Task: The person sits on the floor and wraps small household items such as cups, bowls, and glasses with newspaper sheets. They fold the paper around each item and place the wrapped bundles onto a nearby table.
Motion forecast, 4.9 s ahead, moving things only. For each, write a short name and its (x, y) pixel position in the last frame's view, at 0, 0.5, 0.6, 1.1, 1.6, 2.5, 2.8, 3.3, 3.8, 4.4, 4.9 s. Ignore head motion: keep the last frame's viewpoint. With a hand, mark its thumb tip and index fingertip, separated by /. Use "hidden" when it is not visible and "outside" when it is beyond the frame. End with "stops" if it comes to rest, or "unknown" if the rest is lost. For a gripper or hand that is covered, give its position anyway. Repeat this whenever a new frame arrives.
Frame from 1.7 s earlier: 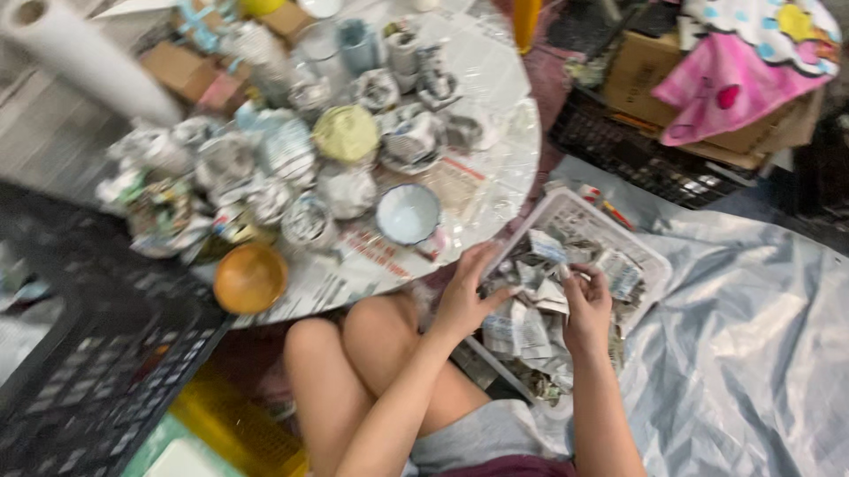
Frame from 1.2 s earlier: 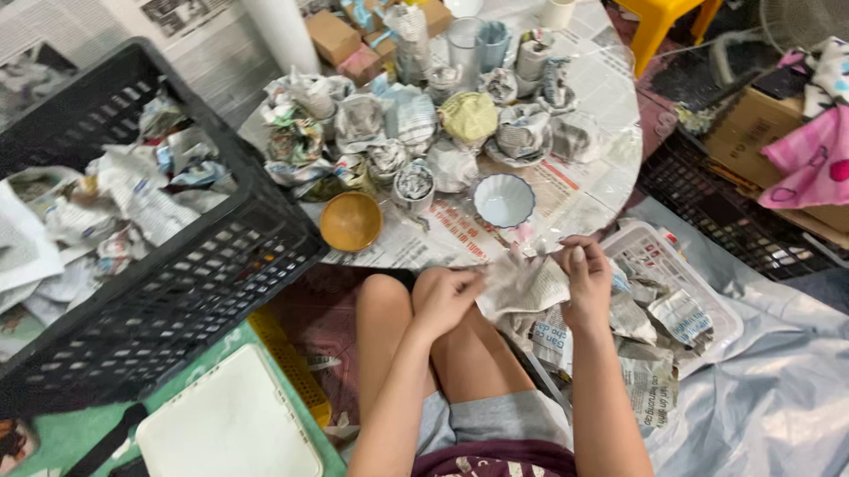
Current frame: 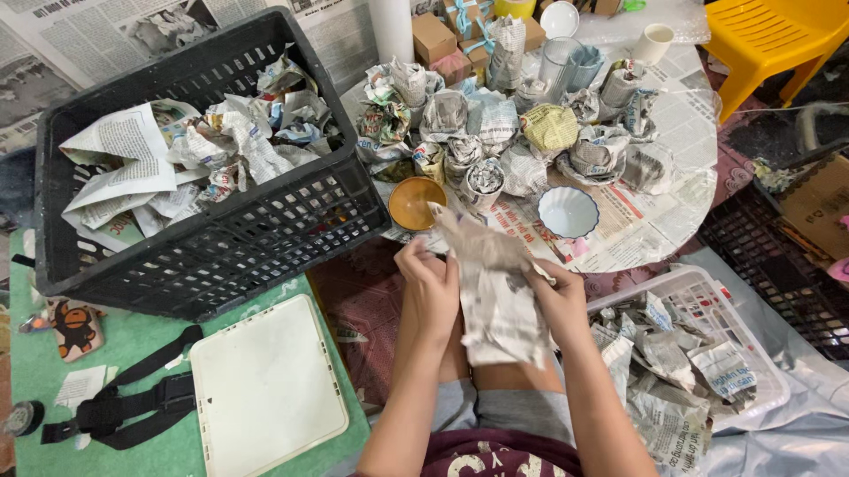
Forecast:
newspaper sheet: (496, 291) (513, 304) (515, 302) (511, 297) (489, 293) (508, 303) (490, 315) (470, 306) (472, 311) (476, 304) (409, 296)
left hand: (454, 250)/(430, 236) (475, 285)/(475, 275) (463, 281)/(464, 274) (482, 299)/(459, 266) (424, 283)/(382, 264) (432, 296)/(412, 283) (436, 306)/(423, 289) (429, 278)/(386, 249) (411, 268)/(400, 253) (438, 270)/(418, 243) (431, 280)/(418, 258)
right hand: (528, 273)/(522, 269) (549, 266)/(539, 269) (556, 267)/(546, 263) (546, 274)/(553, 260) (545, 276)/(547, 274) (577, 290)/(584, 277) (558, 283)/(559, 279) (515, 277)/(521, 270) (532, 279)/(529, 282) (521, 269)/(519, 274) (549, 240)/(563, 229)

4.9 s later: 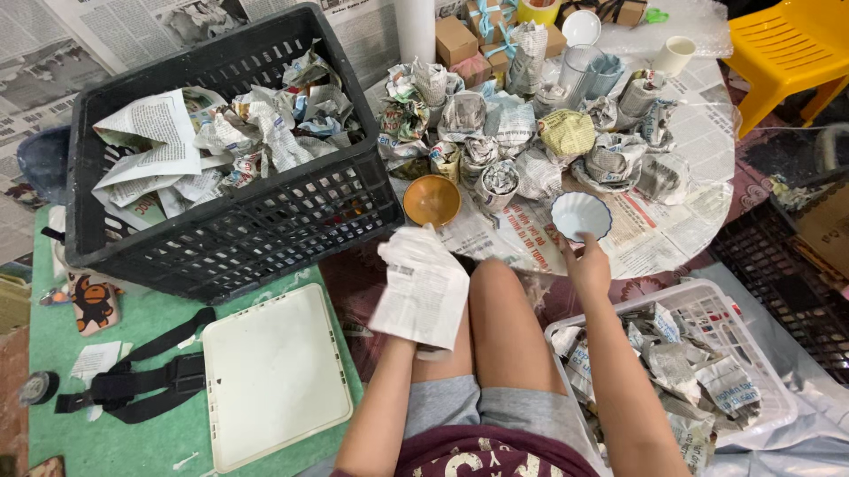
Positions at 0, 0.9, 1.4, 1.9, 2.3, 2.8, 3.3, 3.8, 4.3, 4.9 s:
newspaper sheet: (422, 291) (493, 302) (460, 308) (456, 336) (471, 333) (477, 322) (495, 304) (497, 303) (499, 291) (472, 300)
white scalloped bowl with blue rim: (581, 217) (408, 280) (501, 266) (469, 292) (478, 300) (483, 294) (484, 279) (474, 275) (471, 271) hidden
left hand: (444, 277)/(433, 255) (458, 319)/(454, 302) (439, 267)/(418, 233) (436, 273)/(414, 239) (470, 307)/(471, 279) (479, 322)/(474, 295) (466, 314)/(474, 300) (457, 304)/(464, 290) (452, 308)/(459, 294) (463, 324)/(467, 301)
right hand: (563, 246)/(578, 236) (420, 317)/(418, 313) (509, 306)/(511, 299) (496, 325)/(490, 310) (504, 319)/(525, 272) (526, 295)/(526, 295) (556, 295)/(551, 293) (555, 292)/(551, 291) (561, 283)/(558, 285) (488, 343)/(486, 303)

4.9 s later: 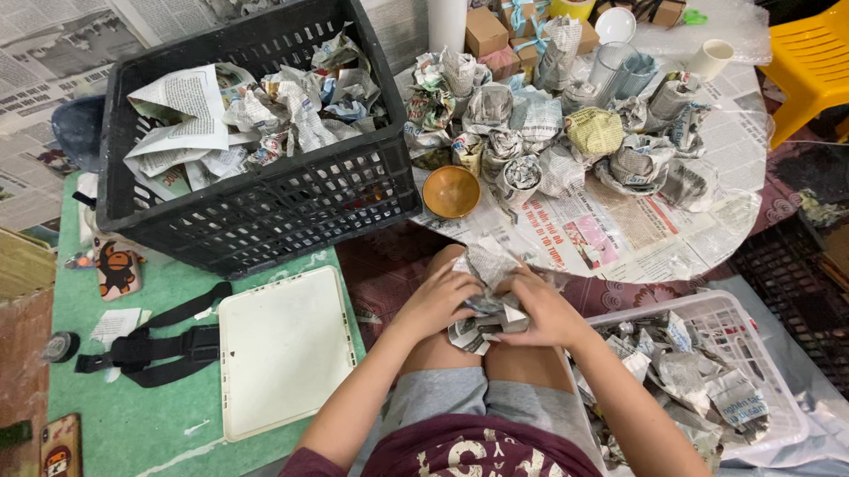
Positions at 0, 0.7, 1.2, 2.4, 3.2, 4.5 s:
crumpled newspaper wad: (299, 119) (299, 119) (299, 119) (299, 119) (299, 119) (262, 88)
left hand: (476, 315)/(481, 293) (478, 266)/(486, 250) (437, 281)/(438, 269) (478, 321)/(485, 298) (488, 308)/(478, 281) (281, 104)/(253, 67)
right hand: (500, 334)/(501, 295) (498, 302)/(494, 273) (496, 302)/(494, 286) (492, 316)/(485, 292) (488, 310)/(488, 290) (492, 263)/(499, 238)

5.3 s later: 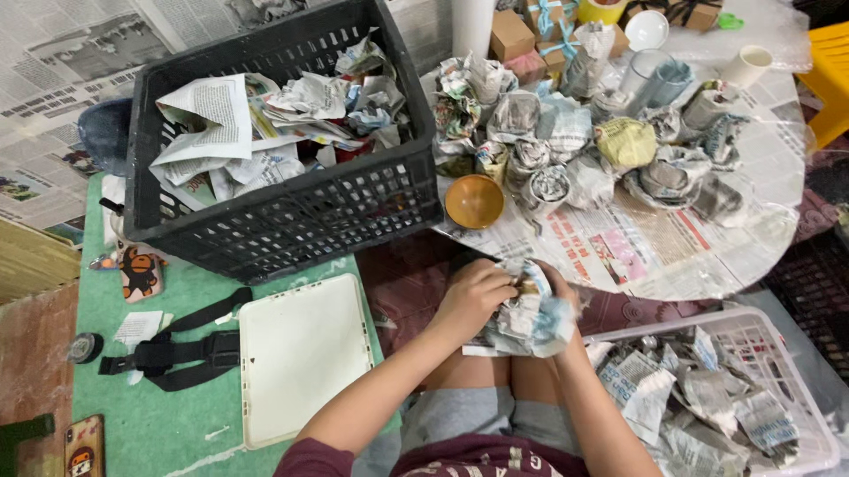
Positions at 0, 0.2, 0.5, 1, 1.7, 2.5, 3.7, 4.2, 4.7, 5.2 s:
newspaper sheet: (504, 334) (524, 342) (507, 332) (504, 326) (502, 310) (504, 300) (508, 286) (509, 289) (531, 290) (606, 264)
crumpled newspaper wad: (535, 307) (528, 302) (520, 289) (509, 291) hidden hidden hidden hidden hidden hidden
left hand: (503, 297)/(518, 290) (513, 331)/(501, 307) (502, 282)/(501, 279) (494, 315)/(498, 301) (478, 310)/(449, 287) (484, 318)/(478, 300) (492, 292)/(485, 263) (506, 284)/(506, 258) (509, 276)/(511, 254) (591, 230)/(585, 219)
right hand: (528, 292)/(530, 266) (535, 289)/(530, 261) (523, 312)/(533, 269) (521, 306)/(525, 273) (512, 311)/(516, 284) (512, 293)/(520, 273) (513, 293)/(522, 279) (510, 296)/(517, 260) (515, 345)/(526, 300) (591, 283)/(601, 262)

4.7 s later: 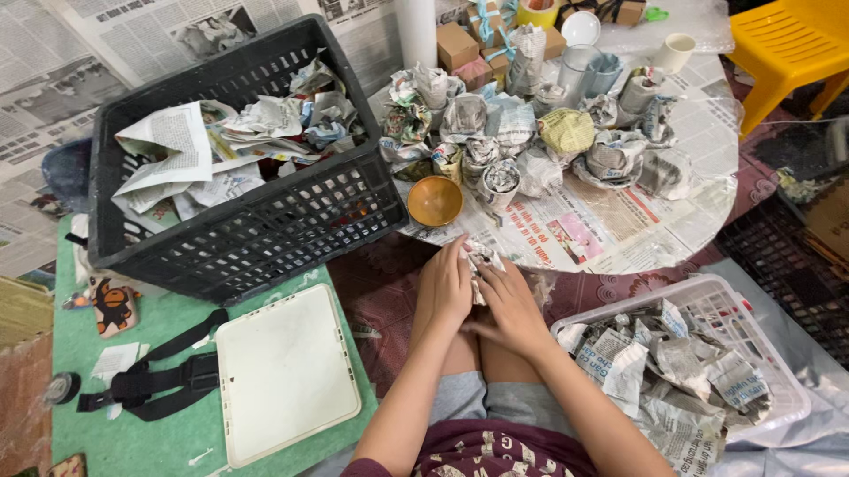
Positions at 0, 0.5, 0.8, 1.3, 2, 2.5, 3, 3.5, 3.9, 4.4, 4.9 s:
newspaper sheet: (483, 269) (552, 244) (589, 230) (584, 222) (584, 216) (569, 217) (568, 210) (575, 200) stops
left hand: (461, 259)/(463, 238) (537, 210)/(533, 201) (581, 190)/(568, 185) (592, 186)/(584, 181) (587, 187)/(582, 179) (583, 235)/(551, 205) (589, 227)/(549, 198) (565, 212)/(553, 190) (563, 211)/(534, 191) (567, 208)/(542, 198) (568, 222)/(551, 203)
right hand: (473, 323)/(478, 278) (543, 259)/(551, 239) (604, 230)/(623, 215) (609, 210)/(609, 199) (602, 201)/(602, 197) (594, 191)/(598, 201) (596, 184)/(606, 189) (574, 206)/(602, 184) (578, 206)/(602, 185) (572, 208)/(598, 186) (577, 208)/(607, 187)

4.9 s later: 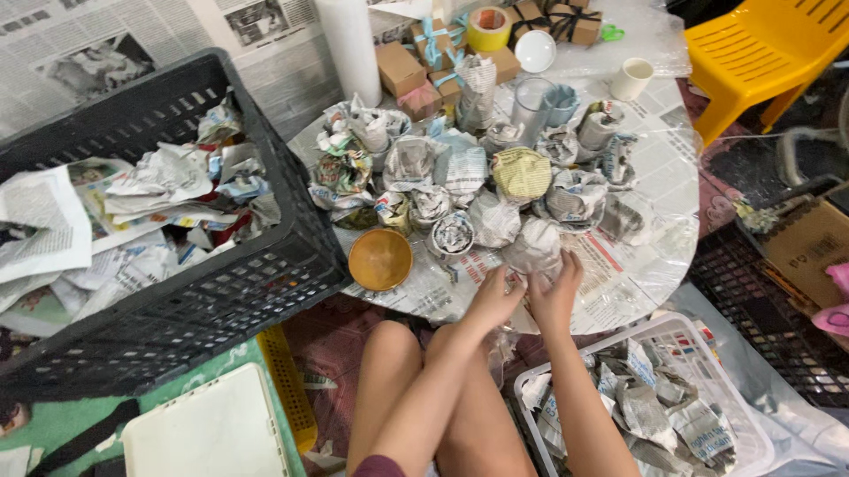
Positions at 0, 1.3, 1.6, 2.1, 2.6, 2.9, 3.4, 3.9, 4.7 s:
brown wooden bowl: (379, 260) (511, 290) (491, 278) (493, 273) (484, 272) stops
left hand: (524, 284)/(506, 260) (449, 277)/(436, 266) (459, 276)/(451, 263) (522, 310)/(512, 289) (596, 408)/(580, 389) (580, 407)/(570, 394) (578, 417)/(569, 402) (560, 390)/(558, 384) (558, 383)/(553, 377)
right hand: (533, 271)/(563, 250) (534, 310)/(528, 301) (516, 295)/(511, 293) (580, 390)/(588, 374) (627, 428)/(647, 414) (582, 409)/(586, 381) (600, 393)/(594, 370) (612, 388)/(615, 369) (568, 397)/(551, 381)

